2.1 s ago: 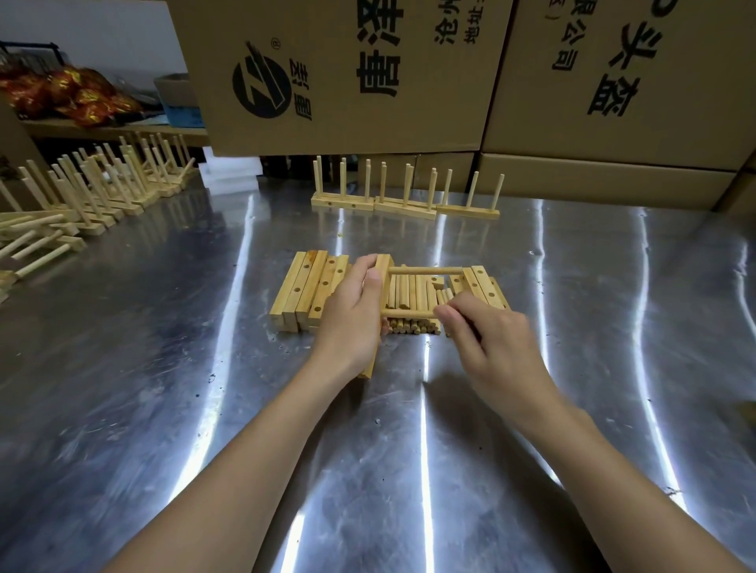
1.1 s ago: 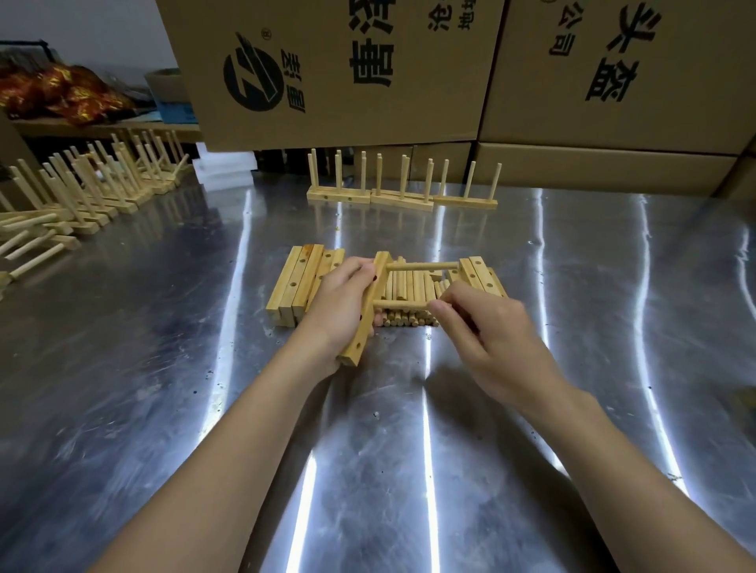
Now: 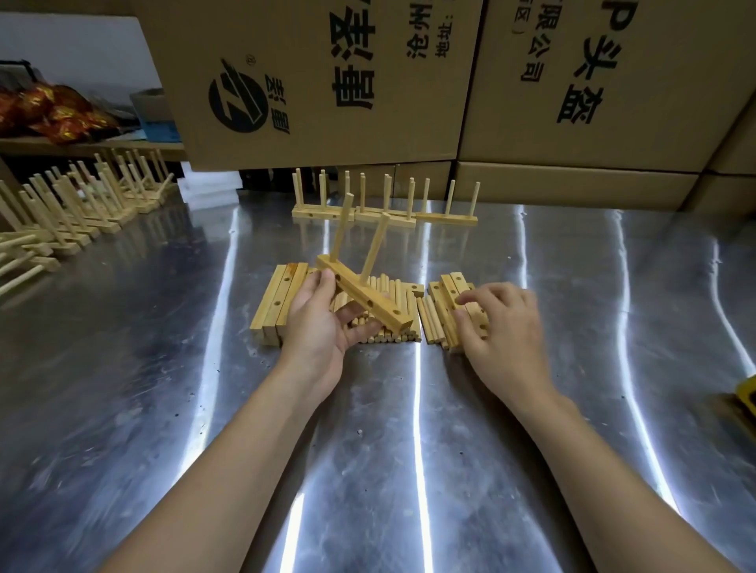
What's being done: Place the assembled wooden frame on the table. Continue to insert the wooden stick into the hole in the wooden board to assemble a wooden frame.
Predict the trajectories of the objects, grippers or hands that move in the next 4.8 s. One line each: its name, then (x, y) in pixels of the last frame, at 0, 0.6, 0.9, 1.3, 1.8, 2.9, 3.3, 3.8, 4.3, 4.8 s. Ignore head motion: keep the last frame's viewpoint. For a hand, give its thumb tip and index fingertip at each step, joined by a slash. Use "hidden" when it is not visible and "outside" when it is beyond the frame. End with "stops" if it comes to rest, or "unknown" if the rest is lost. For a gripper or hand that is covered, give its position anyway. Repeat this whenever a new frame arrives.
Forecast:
wooden board with pegs: (364, 293) (344, 291) (339, 304) (341, 307) (331, 307) (329, 300) (340, 306) (418, 259) hidden hidden
wooden stick: (374, 248) (351, 246) (360, 262) (368, 268) (368, 279) (376, 291) (374, 275) (429, 217) hidden hidden
wooden stick: hidden (441, 288) (429, 277) (388, 309) (375, 328) (378, 346) (399, 321) (481, 230) hidden hidden
left hand: (328, 271)/(350, 272) (312, 266)/(335, 266) (316, 270)/(345, 266) (318, 269)/(349, 269) (313, 268)/(340, 271) (308, 257)/(331, 255) (310, 270)/(335, 272) (369, 294)/(378, 292) unknown
right hand: (460, 313)/(459, 305) (478, 281)/(464, 279) (467, 283)/(451, 271) (430, 302)/(416, 295) (415, 315)/(401, 308) (392, 329)/(428, 378) (389, 324)/(404, 367) (464, 279)/(465, 267) unknown

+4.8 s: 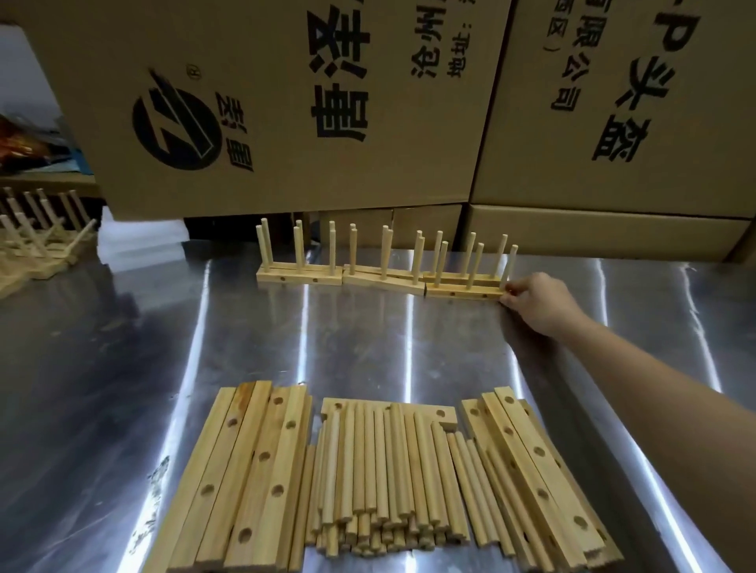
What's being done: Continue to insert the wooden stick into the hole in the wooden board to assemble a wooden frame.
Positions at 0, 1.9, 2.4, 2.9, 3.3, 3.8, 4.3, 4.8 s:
wooden board with three holes: (191, 476) (191, 476) (191, 476) (184, 483) (176, 496) (119, 446) (353, 507) outside

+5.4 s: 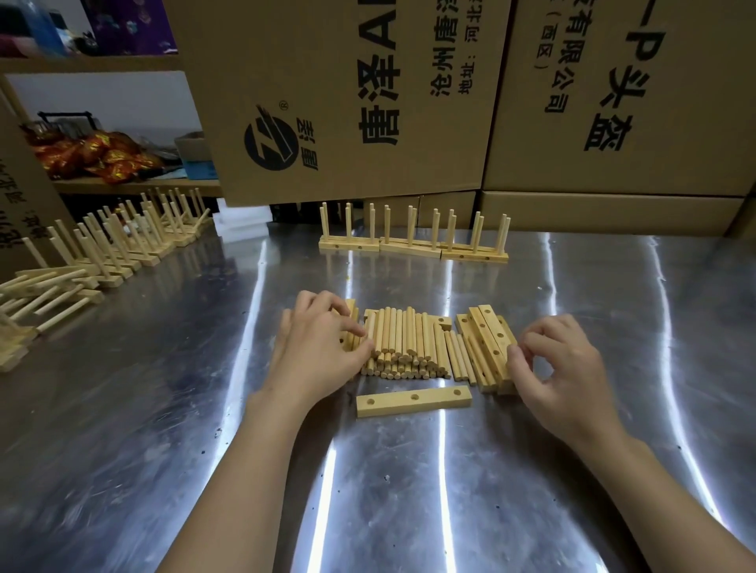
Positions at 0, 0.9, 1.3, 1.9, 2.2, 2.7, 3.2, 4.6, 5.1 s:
wooden board with three holes: (413, 401) (413, 401) (413, 401) (413, 401) (413, 401) (425, 347) (404, 349) (345, 313) (345, 320)
wooden stick: hidden (403, 300) (446, 346) (434, 333) (447, 354) (475, 366) (499, 480) (346, 419) (391, 382)
left hand: (374, 333)/(365, 327) (383, 310)/(382, 318) (420, 344)/(412, 350) (412, 325)/(412, 323) (421, 369)/(412, 349) (414, 336)/(411, 321) (396, 306)/(409, 303) (335, 272)/(342, 267) (335, 277)/(348, 272)
right hand: (515, 343)/(520, 365) (497, 339)/(496, 347) (473, 349)/(469, 329) (468, 351)/(469, 346) (457, 364)/(455, 354) (487, 340)/(486, 336) (473, 454)/(455, 444) (390, 416)/(385, 388) (418, 384)/(416, 381)

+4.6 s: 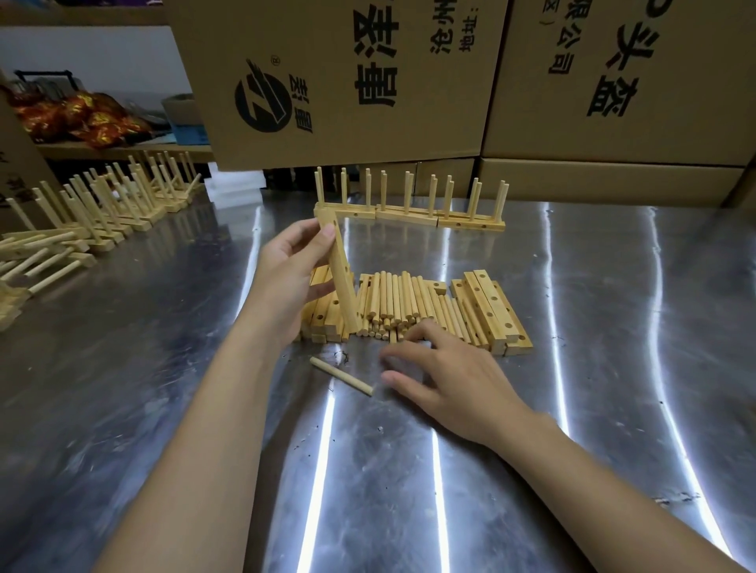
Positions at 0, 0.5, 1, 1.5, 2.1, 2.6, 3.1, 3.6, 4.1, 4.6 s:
wooden board with three holes: (340, 272) (340, 280) (388, 311) (385, 309) (397, 303) (348, 269) (354, 276) (398, 295) (420, 316) (421, 329)
wooden stick: (341, 376) (386, 341) (432, 276) (438, 280) (391, 231) (322, 202) (338, 209) (382, 227) (414, 244) (444, 272)
wooden stick: hidden hidden hidden hidden hidden hidden (443, 284) (425, 286) (499, 303) (462, 324)
left hand: (331, 231)/(338, 226) (330, 236)/(344, 232) (383, 266)/(406, 266) (396, 271)/(404, 257) (380, 266)/(395, 258) (323, 241)/(337, 236) (329, 246)/(342, 243) (375, 260)/(388, 254) (401, 276)/(414, 265) (411, 286)/(419, 270)
right hand: (385, 372)/(380, 347) (413, 343)/(411, 339) (467, 296)/(465, 284) (473, 296)/(472, 289) (459, 299)/(440, 319) (428, 336)/(428, 302) (472, 293)/(470, 288) (449, 310)/(460, 310) (466, 300)/(465, 294) (438, 331)/(439, 322)

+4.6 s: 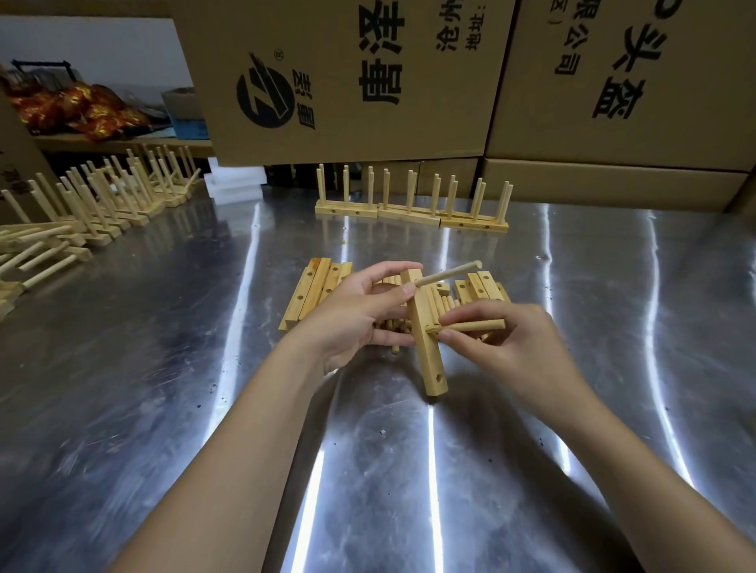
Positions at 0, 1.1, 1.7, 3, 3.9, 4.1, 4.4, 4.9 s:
wooden board with three holes: (424, 331) (417, 316) (366, 265) (363, 270) (395, 293) (405, 299) (406, 300) (420, 305)
wooden stick: (448, 273) (434, 249) (341, 200) (345, 206) (410, 236) (431, 245) (432, 245) (461, 253)
wooden stick: (467, 327) (452, 298) (374, 220) (374, 229) (430, 286) (443, 298) (445, 298) (468, 308)
wooden stick: hidden hidden hidden (447, 313) (447, 337) (451, 344) (457, 343) (455, 350)
left hand: (414, 287)/(423, 271) (399, 274)/(407, 263) (328, 242)/(336, 238) (329, 244)/(339, 242) (377, 259)/(383, 237) (390, 261)/(395, 238) (392, 264)/(398, 240) (409, 266)/(414, 243)
right hand: (442, 333)/(443, 325) (450, 314)/(462, 326) (428, 342)/(427, 313) (465, 302)/(469, 296) (439, 341)/(434, 332) (433, 343)/(438, 344) (434, 340)/(448, 349) (449, 322)/(487, 369)

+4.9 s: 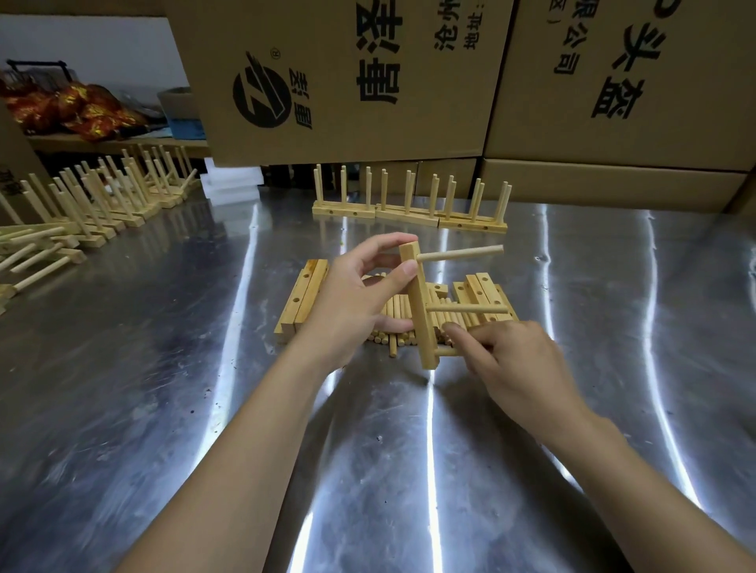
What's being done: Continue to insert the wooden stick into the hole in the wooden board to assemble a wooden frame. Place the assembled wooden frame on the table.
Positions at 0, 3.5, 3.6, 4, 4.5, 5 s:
wooden board with three holes: (419, 306) (344, 213) stops
wooden stick: (461, 253) (318, 191) stops
wooden stick: (468, 308) (344, 192) stops
wooden stick: (455, 351) (368, 195) stops

